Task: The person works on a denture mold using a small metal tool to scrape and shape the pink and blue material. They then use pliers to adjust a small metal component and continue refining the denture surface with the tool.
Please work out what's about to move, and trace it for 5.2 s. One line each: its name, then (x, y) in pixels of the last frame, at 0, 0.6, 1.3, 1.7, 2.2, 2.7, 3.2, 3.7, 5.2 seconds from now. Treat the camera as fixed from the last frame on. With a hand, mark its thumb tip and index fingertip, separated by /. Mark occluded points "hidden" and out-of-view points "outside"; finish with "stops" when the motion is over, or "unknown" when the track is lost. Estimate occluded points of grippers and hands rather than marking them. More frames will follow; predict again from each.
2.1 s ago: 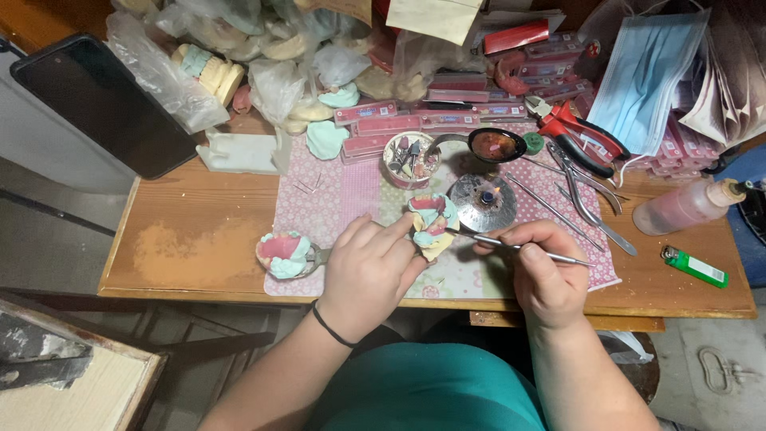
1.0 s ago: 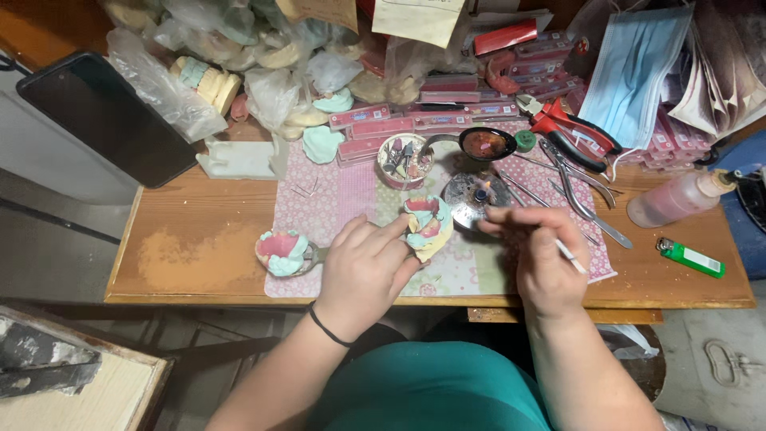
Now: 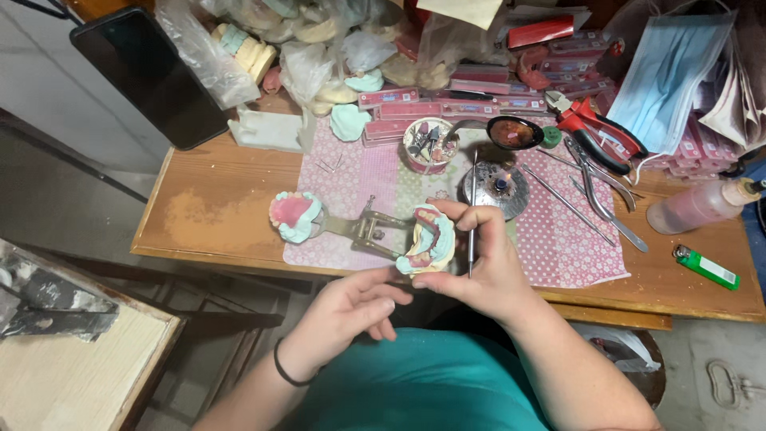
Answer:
hinged metal articulator with denture casts: (369, 232) (361, 203) (375, 193) stops
silver double-ended wax spatula: (473, 213) (486, 191) (561, 192) (586, 168) (579, 172) (540, 214) (536, 225) (567, 190) (566, 195)
left hand: (389, 304)/(400, 268) (417, 265)/(404, 185) (444, 219)/(412, 162) (434, 216)/(399, 152) (437, 223)/(409, 171) (438, 224)/(409, 173) (439, 224)/(409, 171) (440, 221)/(410, 167) (441, 229)/(412, 175)
right hand: (420, 283)/(464, 230) (419, 258)/(473, 212) (573, 185)/(553, 175) (601, 166)/(586, 159) (603, 172)/(582, 166) (555, 216)/(538, 210) (541, 231)/(529, 223) (577, 183)/(561, 183) (578, 186)/(561, 186)

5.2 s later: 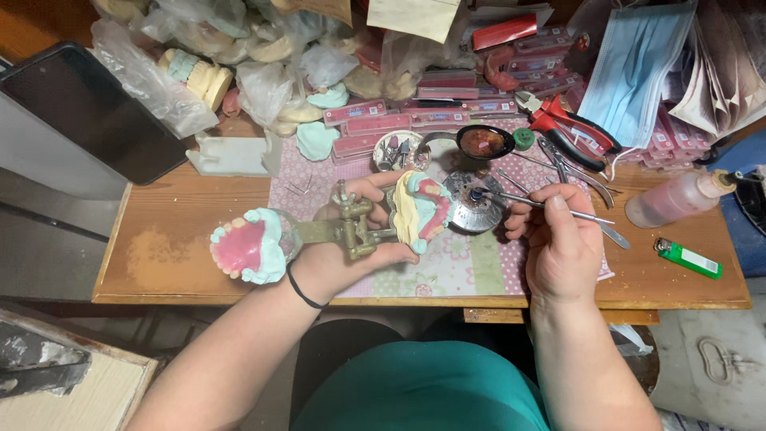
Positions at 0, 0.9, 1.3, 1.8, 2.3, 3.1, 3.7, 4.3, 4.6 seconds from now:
silver double-ended wax spatula: (545, 206) (516, 243) (518, 241) (510, 253) (491, 272) (494, 258) (504, 261) (552, 188) (550, 172)
left hand: (419, 254)/(384, 200) (423, 256)/(390, 200) (422, 256)/(390, 200) (421, 255)/(389, 199) (414, 255)/(381, 198) (408, 249)/(370, 191) (420, 256)/(386, 202) stops
right hand: (555, 196)/(539, 196) (522, 246)/(504, 237) (525, 244)/(507, 236) (506, 263)/(486, 245) (491, 285)/(474, 267) (489, 275)/(483, 250) (497, 265)/(483, 253) (560, 184)/(549, 183) (562, 162)/(545, 162)

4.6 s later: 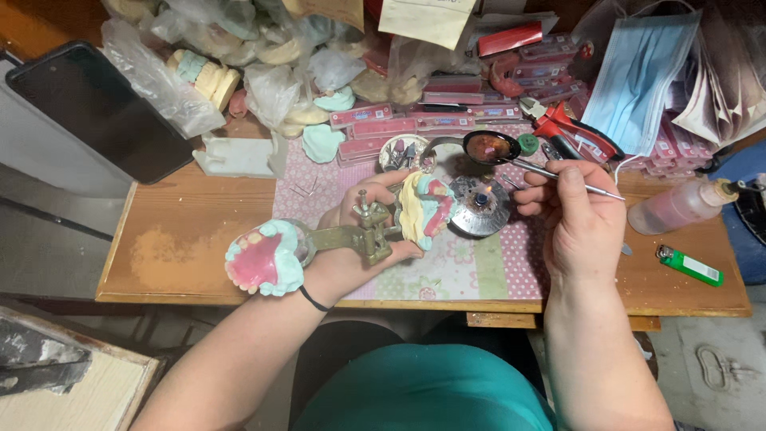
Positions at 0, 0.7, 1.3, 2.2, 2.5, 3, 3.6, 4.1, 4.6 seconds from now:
silver double-ended wax spatula: (557, 177) (513, 246) (514, 255) (510, 264) (510, 265) (514, 265) (509, 261) (506, 251) (517, 247)
right hand: (569, 167)/(551, 167) (505, 251)/(494, 242) (509, 262)/(492, 253) (513, 278)/(494, 263) (515, 278)/(497, 262) (523, 278)/(503, 265) (515, 277)/(498, 261) (507, 264)/(491, 250) (522, 255)/(505, 245)

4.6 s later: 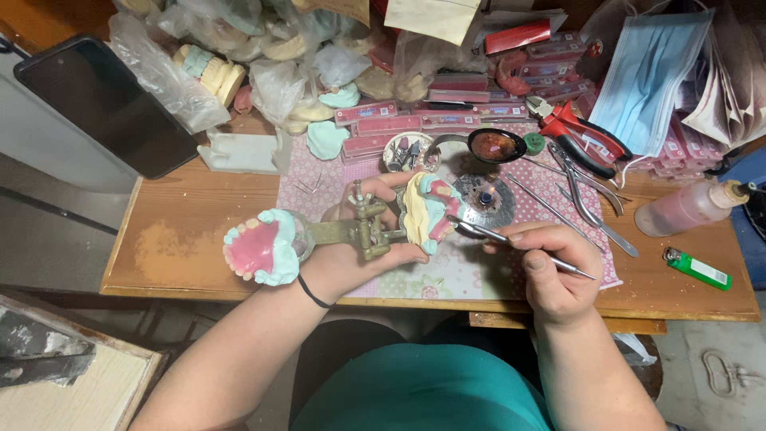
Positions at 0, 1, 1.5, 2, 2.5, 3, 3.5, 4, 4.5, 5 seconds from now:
hinged metal articulator with denture casts: (354, 230) (345, 211) (352, 194) (347, 187) (358, 193) (337, 227) (316, 251) (309, 218) (295, 214) (327, 183)
silver double-ended wax spatula: (523, 248) (592, 198) (541, 226) (532, 224) (550, 237) stops
left hand: (432, 252)/(396, 198) (416, 244)/(386, 187) (402, 210)/(385, 179) (371, 191)/(390, 185) (397, 214)/(385, 181) (388, 249)/(360, 200) (319, 268)/(298, 191) (269, 288)/(241, 223) (274, 294)/(244, 243) (332, 271)/(300, 233)
right hand: (527, 256)/(510, 246) (592, 199)/(588, 192) (556, 234)/(556, 227) (549, 234)/(550, 221) (461, 290)/(482, 261) (365, 291)/(402, 201) (375, 276)/(367, 174) (379, 197)/(309, 149) (325, 166)/(271, 146) (325, 146)/(271, 130)

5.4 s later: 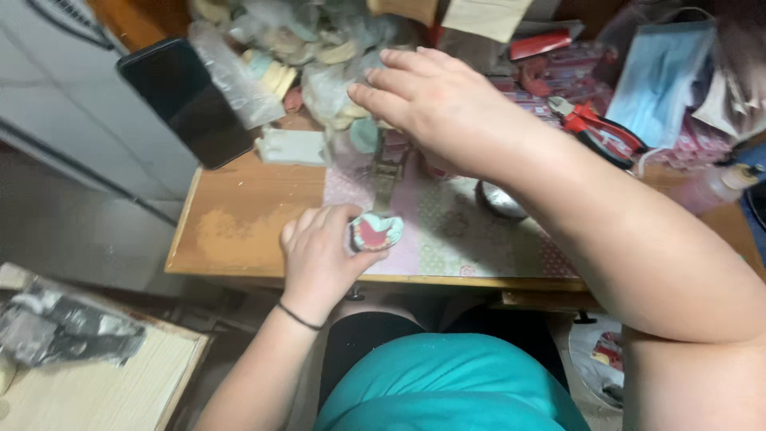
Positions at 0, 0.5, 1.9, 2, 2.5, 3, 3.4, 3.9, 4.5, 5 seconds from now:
long thin metal carving tool: (584, 195) (584, 195) (499, 214) (502, 219) (454, 270) (460, 297) (449, 309) (451, 306) (439, 317) (454, 266)
left hand: (389, 257)/(360, 219) (390, 273)/(364, 210) (387, 269)/(364, 208) (387, 269)/(367, 210) (387, 258)/(382, 238) (391, 253)/(388, 246) (392, 254)/(387, 247) (392, 255)/(387, 248) (390, 255)/(384, 251) (392, 257)/(383, 253)
right hand: (416, 138)/(355, 89) (607, 180)/(604, 169) (473, 234)/(472, 224) (472, 230)/(472, 224) (417, 264)/(442, 266) (410, 275)/(433, 281) (408, 280)/(429, 292) (408, 280)/(429, 289) (396, 281)/(415, 297) (407, 264)/(430, 261)

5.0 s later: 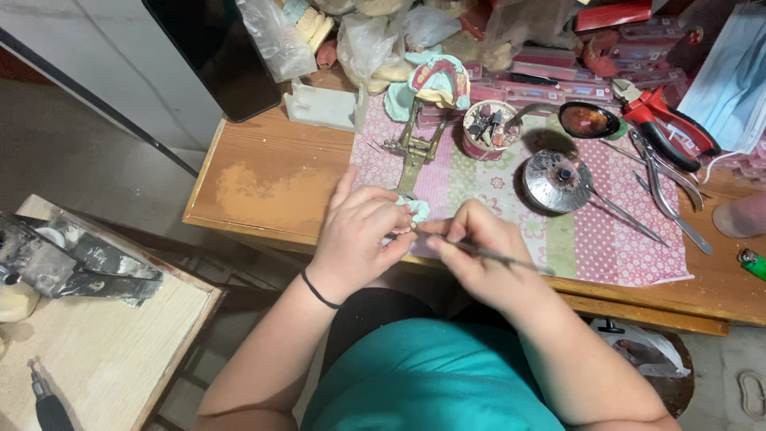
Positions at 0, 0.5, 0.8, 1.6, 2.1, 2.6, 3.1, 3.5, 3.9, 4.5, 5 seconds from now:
silver double-ended wax spatula: (630, 218) (630, 218) (630, 218) (630, 218) (630, 218) (630, 218) (643, 208) (654, 199) (643, 203) (630, 206) (475, 253)
long thin metal carving tool: (483, 251) (510, 247) (508, 249) (531, 252) (721, 172) (666, 173) (634, 162) stops
left hand: (413, 233)/(405, 227) (419, 228)/(413, 223) (419, 227)/(417, 224) (339, 170)/(335, 165) (336, 165)/(329, 155) (334, 162)/(327, 151) (336, 162)/(328, 154) (336, 161)/(331, 152) (338, 160)/(333, 155) (342, 168)/(337, 159) (411, 234)/(404, 218)
right hand: (429, 242)/(454, 242) (453, 233)/(479, 236) (451, 235)/(476, 239) (478, 215)/(493, 221) (653, 202)/(659, 190) (657, 206)/(651, 197) (667, 207)/(653, 190) (613, 189)/(618, 179) (621, 194)/(611, 184) (627, 197)/(606, 185) (455, 249)/(450, 246)

